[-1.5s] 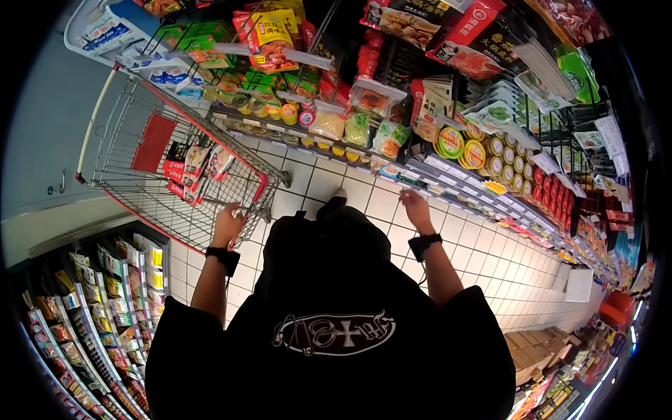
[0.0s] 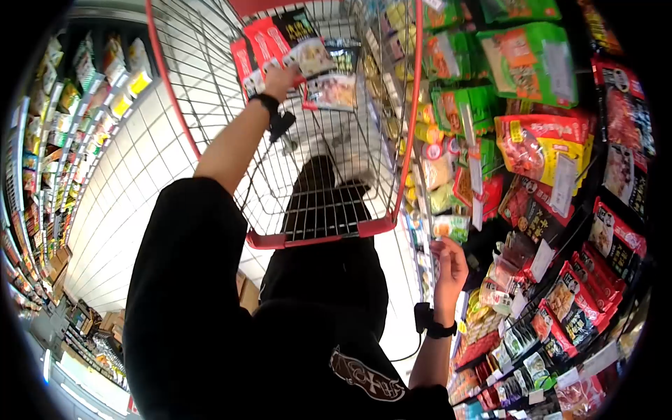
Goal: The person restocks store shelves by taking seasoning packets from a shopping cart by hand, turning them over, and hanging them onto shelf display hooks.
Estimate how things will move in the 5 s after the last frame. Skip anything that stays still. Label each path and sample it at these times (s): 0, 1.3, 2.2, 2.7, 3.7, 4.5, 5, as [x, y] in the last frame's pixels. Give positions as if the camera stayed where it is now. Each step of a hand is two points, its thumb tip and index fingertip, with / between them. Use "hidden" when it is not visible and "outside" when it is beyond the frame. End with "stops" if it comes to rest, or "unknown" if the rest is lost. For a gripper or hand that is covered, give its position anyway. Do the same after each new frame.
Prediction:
red and black clear-broth hot pot seasoning packet: [297, 44] [547, 399] [548, 387] [557, 378] [552, 370] [552, 386] [554, 371]
left hand: [299, 66]/[278, 69] [485, 385]/[529, 351] [492, 373]/[533, 335] [493, 362]/[536, 319] [515, 356]/[541, 318] [510, 371]/[531, 318] [504, 357]/[535, 309]
right hand: [446, 250]/[442, 239] [518, 374]/[548, 345] [521, 367]/[549, 342] [532, 359]/[558, 330] [539, 347]/[564, 313] [502, 356]/[536, 348] [530, 354]/[561, 320]

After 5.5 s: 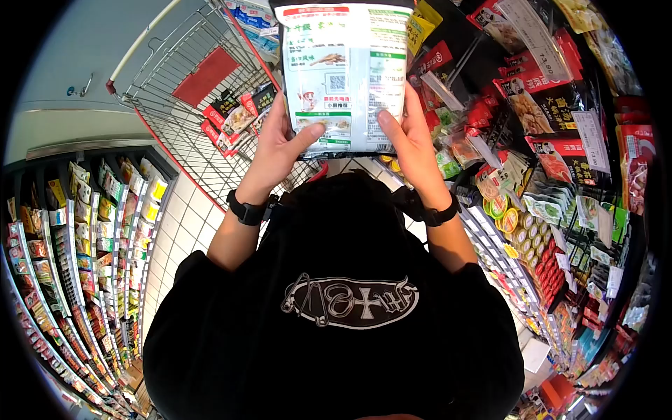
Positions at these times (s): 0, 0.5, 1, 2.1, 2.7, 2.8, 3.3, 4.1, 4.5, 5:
red and black clear-broth hot pot seasoning packet: [345, 78] [332, 76] [340, 74] [326, 76] [395, 49] [399, 43] [422, 41] [450, 58] [440, 60] [482, 88]
left hand: [325, 126]/[309, 82] [312, 124]/[301, 80] [319, 123]/[300, 81] [303, 110]/[308, 92] [357, 74]/[349, 28] [365, 71]/[355, 25] [389, 70]/[379, 22] [403, 40]/outside outside [508, 21]/[514, 4]
right hand: [380, 113]/[395, 75] [376, 115]/[372, 88] [363, 124]/[374, 92] [339, 117]/[371, 78] [402, 91]/[433, 61] [408, 84]/[440, 57] [422, 77]/[468, 50] [447, 85]/[494, 63] [437, 91]/[484, 64] [475, 116]/[516, 97]

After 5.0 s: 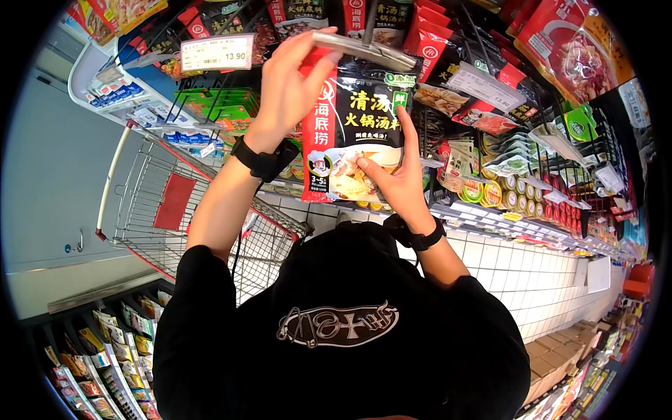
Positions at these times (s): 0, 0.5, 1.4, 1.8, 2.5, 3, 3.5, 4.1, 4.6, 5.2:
red and black clear-broth hot pot seasoning packet: [356, 130] [359, 134] [373, 129] [375, 122] [382, 104] [379, 70] [362, 33] [368, 28] stops
clear plastic price tag holder: [364, 51] [369, 54] [341, 39] [348, 38] [359, 62] [361, 55] stops
left hand: [337, 56]/[332, 35] [341, 85]/[344, 52] [342, 39]/[352, 34] [342, 46]/[339, 39] [359, 51]/[371, 36] [347, 56]/[347, 21] [265, 183]/[258, 168] [230, 251]/[228, 251] [220, 235]/[218, 243] [212, 251]/[213, 249]
right hand: [361, 160]/[394, 110] [367, 164]/[398, 115] [377, 166]/[409, 117] [382, 164]/[413, 110] [381, 144]/[411, 91] [378, 98]/[406, 54] [366, 59]/[393, 54] [313, 117]/[321, 87] [325, 192]/[333, 168] [276, 195]/[273, 187]

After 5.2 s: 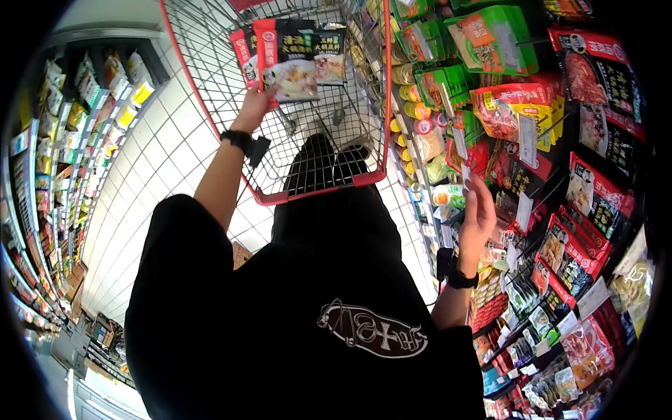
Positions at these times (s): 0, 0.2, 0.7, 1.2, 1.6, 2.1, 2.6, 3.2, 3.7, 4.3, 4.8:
red and black clear-broth hot pot seasoning packet: [287, 61] [330, 87] [478, 174] [484, 192] [503, 218] [526, 239] [523, 240] [528, 232] [530, 232] [529, 249] [545, 269]
left hand: [276, 86]/[277, 82] [304, 125]/[304, 112] [418, 225]/[423, 187] [440, 194]/[442, 166] [469, 216]/[472, 191] [467, 239]/[475, 217] [472, 241]/[478, 223] [476, 234]/[483, 216] [476, 229]/[484, 211] [482, 241]/[493, 223] [578, 290]/[598, 255]
right hand: [472, 193]/[474, 177] [460, 177]/[463, 159] [465, 200]/[462, 178] [472, 220]/[476, 193] [484, 231]/[490, 204] [517, 252]/[518, 234] [507, 251]/[509, 232] [495, 255]/[516, 230] [497, 256]/[518, 234] [516, 266]/[528, 250] [529, 266]/[534, 252]

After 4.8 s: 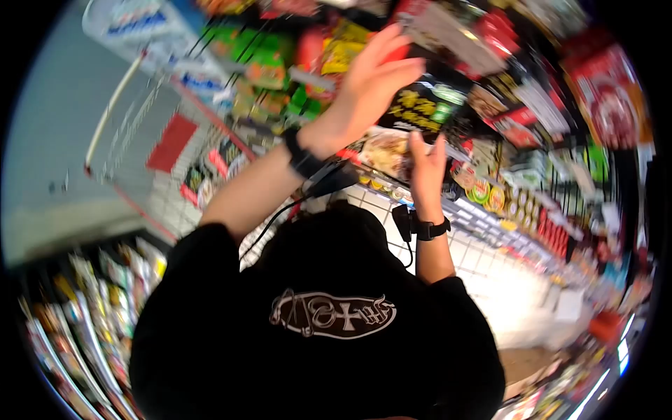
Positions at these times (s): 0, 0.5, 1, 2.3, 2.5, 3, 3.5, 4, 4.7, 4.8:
red and black clear-broth hot pot seasoning packet: [410, 113] [426, 86] [421, 78] [429, 92] [426, 82] [418, 80] [418, 68] [422, 53] [432, 27] [429, 24]
clear plastic price tag holder: [454, 38] [460, 45] [460, 38] [498, 63] [499, 62] [510, 67] [521, 70] [519, 61] [450, 38] [457, 42]
left hand: [415, 68]/[398, 29] [431, 46]/[437, 33] [471, 70]/[448, 47] [460, 74]/[474, 59] [456, 77]/[469, 54] [453, 87]/[454, 51] [455, 82]/[465, 41] [459, 67]/[473, 30] [441, 53]/[447, 34] [425, 66]/[424, 47]
right hand: [414, 133]/[422, 121] [426, 124]/[433, 112] [425, 119]/[428, 114] [452, 115]/[452, 98] [452, 108]/[455, 91] [442, 112]/[449, 91] [444, 101]/[453, 81] [449, 85]/[455, 70] [467, 126]/[466, 111] [450, 124]/[445, 112]

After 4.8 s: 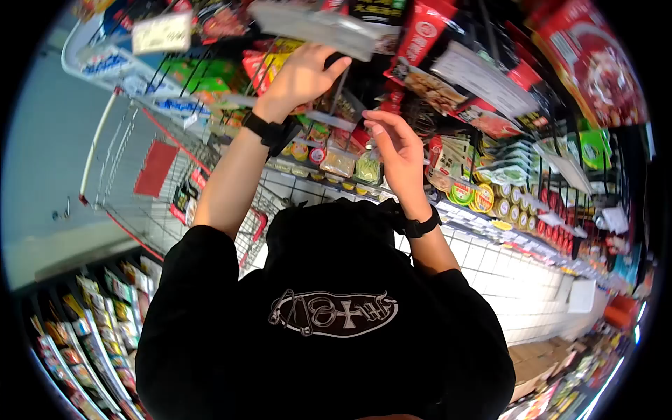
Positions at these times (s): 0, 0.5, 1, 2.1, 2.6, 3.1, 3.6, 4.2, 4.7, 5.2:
red and black three-delicacy hot pot base packet: [213, 182] [213, 182] [213, 182] [194, 198] [151, 189] [179, 140] [167, 170] [179, 171] [180, 165] [187, 162]
left hand: [347, 63]/[346, 41] [203, 195]/[201, 186] [214, 238]/[214, 233] [191, 240]/[188, 239] [159, 214]/[159, 204] [170, 183]/[170, 170] [199, 195]/[182, 171] [170, 209]/[162, 185] [176, 214]/[164, 190] [185, 218]/[174, 198]
right hand: [375, 127]/[370, 114] [229, 178]/[224, 174] [197, 205]/[199, 197] [207, 198]/[210, 197] [181, 192]/[181, 184] [205, 167]/[200, 152] [201, 209]/[183, 176] [199, 189]/[199, 158] [206, 188]/[205, 160] [208, 183]/[207, 161]

